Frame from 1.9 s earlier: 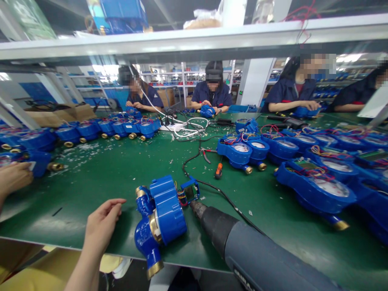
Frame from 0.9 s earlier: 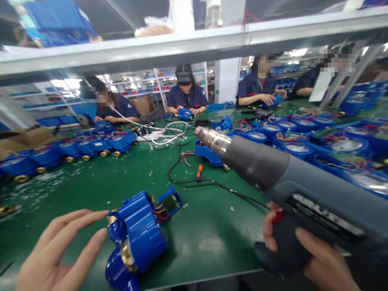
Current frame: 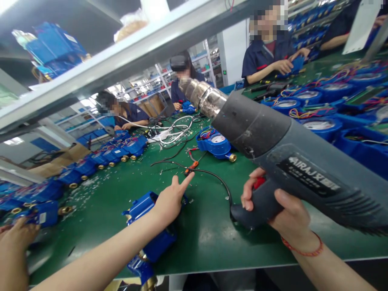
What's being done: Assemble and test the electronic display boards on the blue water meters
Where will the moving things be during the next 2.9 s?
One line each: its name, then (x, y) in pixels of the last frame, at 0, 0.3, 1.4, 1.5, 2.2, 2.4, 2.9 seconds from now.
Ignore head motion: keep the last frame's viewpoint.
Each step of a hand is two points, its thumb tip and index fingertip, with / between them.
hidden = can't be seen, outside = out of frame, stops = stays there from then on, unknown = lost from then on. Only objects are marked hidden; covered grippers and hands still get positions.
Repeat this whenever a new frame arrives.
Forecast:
blue water meter with display board: (152, 230) (153, 229) (153, 224) (151, 225) (150, 220) (152, 220) (152, 239)
left hand: (172, 199)/(192, 172) (172, 200)/(194, 171) (171, 200)/(188, 174) (171, 200)/(185, 180) (193, 196)/(196, 197) (194, 200)/(199, 199) (173, 178)/(177, 170)

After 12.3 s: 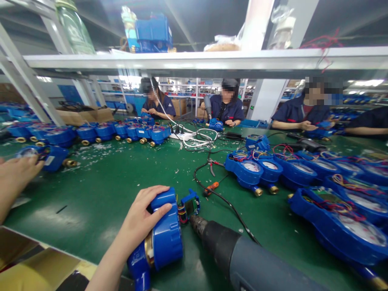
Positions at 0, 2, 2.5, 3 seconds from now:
grey heat gun: hidden outside (348, 196) (335, 201)
blue water meter with display board: (160, 233) (163, 241) (157, 237) (160, 235)
left hand: (169, 202)/(168, 190) (190, 198)/(191, 186) (188, 208)/(198, 195) (190, 211)/(205, 208)

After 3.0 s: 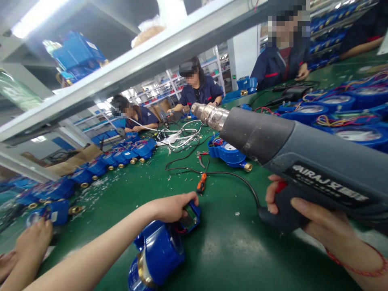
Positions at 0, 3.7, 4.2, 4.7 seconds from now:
grey heat gun: (303, 158) hidden hidden (285, 137)
blue water meter with display board: (159, 251) (165, 260) (165, 259) (163, 257)
left hand: (182, 216)/(198, 206) (189, 222)/(198, 210) (190, 226)/(201, 210) (191, 229)/(201, 208)

